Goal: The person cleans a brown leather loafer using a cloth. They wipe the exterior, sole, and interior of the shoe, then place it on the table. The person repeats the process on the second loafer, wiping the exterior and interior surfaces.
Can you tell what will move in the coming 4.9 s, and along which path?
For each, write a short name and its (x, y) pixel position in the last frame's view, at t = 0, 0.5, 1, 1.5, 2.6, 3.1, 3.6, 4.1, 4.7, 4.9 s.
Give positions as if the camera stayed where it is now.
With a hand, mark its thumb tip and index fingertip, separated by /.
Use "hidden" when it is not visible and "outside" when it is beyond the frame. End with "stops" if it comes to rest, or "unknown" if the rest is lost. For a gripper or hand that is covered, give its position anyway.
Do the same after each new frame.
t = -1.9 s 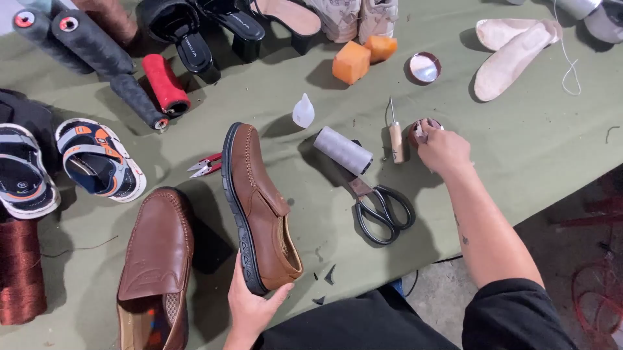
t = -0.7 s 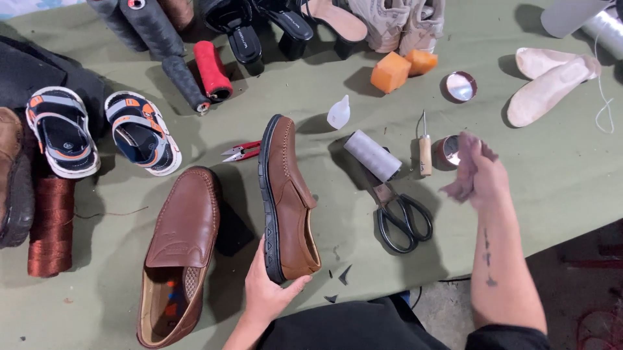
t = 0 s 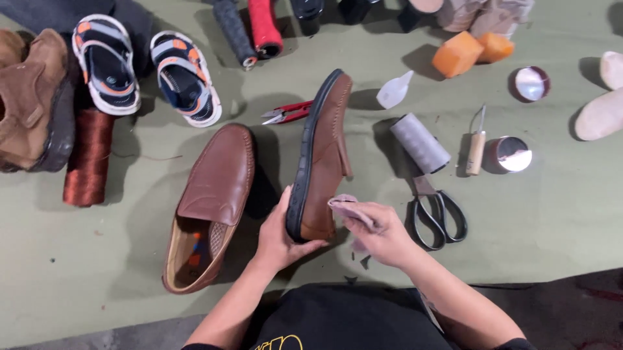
brown leather loafer with tan stitching: (321, 157) (324, 157) (328, 158) (324, 158) (331, 159) (329, 160) (328, 160) (330, 160) (307, 162) (297, 164)
pinkish-grey cleaning cloth: (352, 214) (348, 201) (344, 212) (359, 187) (344, 221) (346, 219) (347, 240) (349, 236) (361, 232) (363, 227)
left hand: (326, 247)/(287, 184) (327, 242)/(304, 196) (329, 242)/(307, 198) (329, 243)/(305, 198) (336, 243)/(314, 200) (332, 245)/(310, 202) (330, 245)/(306, 199) (332, 246)/(310, 198) (319, 248)/(282, 198) (319, 250)/(303, 222)
right hand: (339, 221)/(334, 207) (355, 214)/(333, 197) (344, 220)/(322, 209) (370, 200)/(347, 184) (352, 229)/(330, 215) (350, 226)/(331, 213) (349, 248)/(333, 233) (355, 241)/(339, 229) (353, 239)/(347, 221) (358, 229)/(348, 215)

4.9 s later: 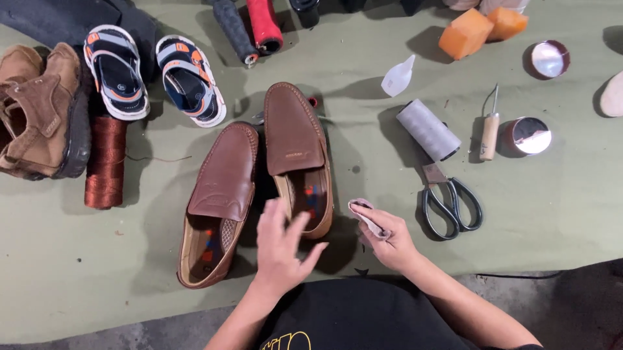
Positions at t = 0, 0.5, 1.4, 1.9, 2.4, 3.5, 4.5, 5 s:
brown leather loafer with tan stitching: (298, 158) (304, 155) (291, 158) (292, 160) (291, 159) (288, 160) (293, 168) (289, 168)
pinkish-grey cleaning cloth: (368, 219) (345, 244) (328, 218) (318, 215) (317, 226) (326, 206) (298, 137) (306, 153)
left hand: (325, 243)/(307, 216) (313, 235)/(315, 241) (308, 244)/(317, 227) (310, 240)/(312, 221) (304, 240)/(306, 218) (308, 236)/(310, 220) (317, 237)/(312, 224) (314, 241)/(302, 244)
right hand: (363, 221)/(352, 207) (342, 246)/(329, 225) (329, 228)/(320, 212) (323, 222)/(305, 209) (320, 234)/(303, 219) (334, 223)/(319, 202) (296, 144)/(285, 127) (312, 154)/(294, 138)

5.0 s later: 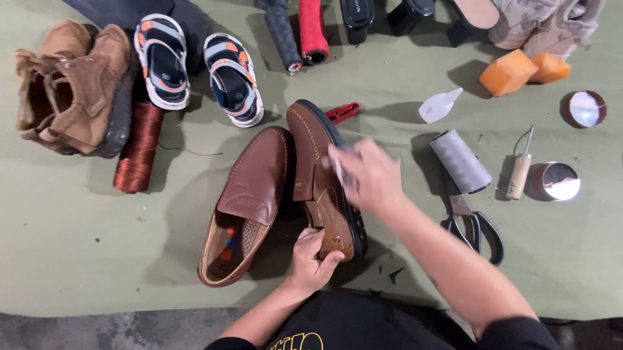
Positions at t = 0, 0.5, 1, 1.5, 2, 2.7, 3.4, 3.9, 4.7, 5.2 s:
brown leather loafer with tan stitching: (322, 180) (321, 173) (321, 179) (333, 211) (353, 202) (343, 205) (329, 208) (387, 197) (375, 202) (353, 223)
pinkish-grey cleaning cloth: (340, 167) (355, 233) (364, 254) (405, 245) (388, 215) (430, 229) (396, 220) (402, 227) (424, 243) (424, 243)
left hand: (339, 256)/(323, 257) (339, 249)/(325, 257) (336, 192)/(341, 185) (336, 228)/(330, 195) (392, 258)/(387, 218) (354, 229)/(357, 208) (279, 223)/(309, 199) (384, 267)/(381, 220) (354, 278)/(332, 212) (257, 263)/(263, 197)
right hand: (344, 169)/(331, 150) (363, 237)/(345, 214) (361, 258)/(349, 241) (408, 224)/(396, 214) (381, 217)/(373, 224) (419, 232)/(413, 219) (397, 234)/(389, 217) (407, 235)/(395, 217) (379, 258)/(413, 205) (502, 252)/(480, 181)

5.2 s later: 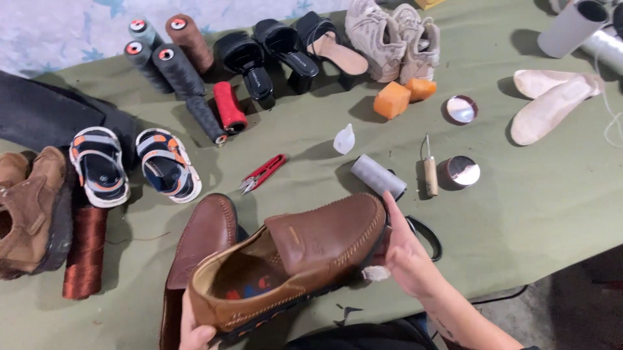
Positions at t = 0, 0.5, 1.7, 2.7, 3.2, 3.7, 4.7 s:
brown leather loafer with tan stitching: (287, 262) (370, 216) (474, 43) outside (317, 61) (210, 178) (53, 104)
left hand: (208, 329)/(210, 263) (280, 244)/(263, 204) (322, 215)/(313, 196) (322, 214)/(313, 197) (326, 216)/(313, 199) (249, 221)/(218, 203) (54, 144)/(66, 137)
right hand: (395, 249)/(384, 193) (470, 217)/(435, 199) (506, 63)/(506, 61) (492, 21)/(476, 26) (371, 95)/(365, 90) (255, 215)/(268, 181) (340, 277)/(340, 256)

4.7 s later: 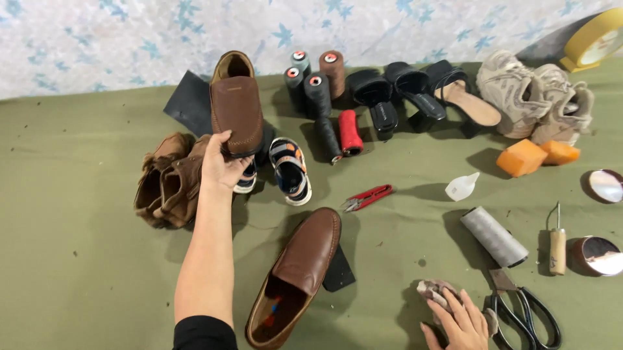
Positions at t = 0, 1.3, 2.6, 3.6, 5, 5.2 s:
brown leather loafer with tan stitching: (237, 104) (262, 113) stops
reddish-brown leather loafer: (294, 276) (294, 276) (306, 268) (356, 276) (350, 271) (350, 270)
pinkish-grey cleaning cloth: (438, 295) (436, 294) (445, 312) (484, 295) (604, 260) (593, 257)
left hand: (229, 133)/(233, 130) (250, 170)/(247, 161) (310, 303)/(316, 269) (347, 271)/(354, 263) (342, 269)/(353, 272) (340, 269)/(352, 270)
right hand: (424, 322)/(430, 300) (425, 314)/(425, 302) (449, 315)/(453, 296) (470, 292)/(483, 308) (622, 262)/(604, 252) (612, 265)/(591, 252)

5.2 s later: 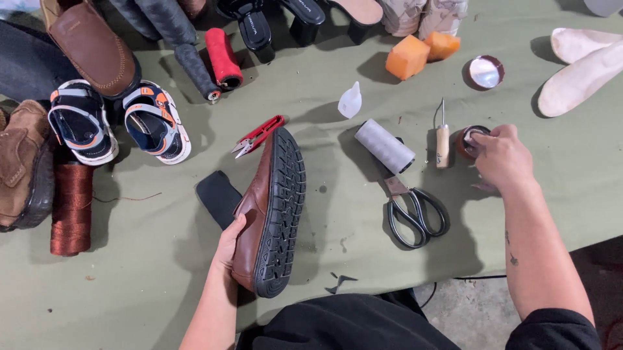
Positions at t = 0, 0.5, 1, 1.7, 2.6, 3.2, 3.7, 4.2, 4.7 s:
reddish-brown leather loafer: (270, 212) (270, 211) (271, 211) (266, 212) (281, 219) (287, 221) (295, 217) (301, 213) (304, 215)
pinkish-grey cleaning cloth: (475, 144) (475, 143) (475, 140) (482, 166) (329, 232) (320, 210) (333, 193) (329, 147) (336, 218)
left hand: (245, 217)/(264, 213) (248, 215)/(269, 214) (248, 214)/(266, 212) (236, 190)/(265, 195) (284, 233)/(289, 219) (297, 239)/(303, 228) (306, 235)/(309, 198) (310, 232)/(309, 195) (318, 236)/(317, 196)
right hand: (487, 147)/(473, 140) (496, 153)/(472, 137) (487, 159)/(472, 153) (474, 152)/(475, 143) (331, 246)/(318, 227) (339, 216)/(313, 201) (335, 180)/(327, 159) (340, 152)/(326, 149) (346, 231)/(332, 224)

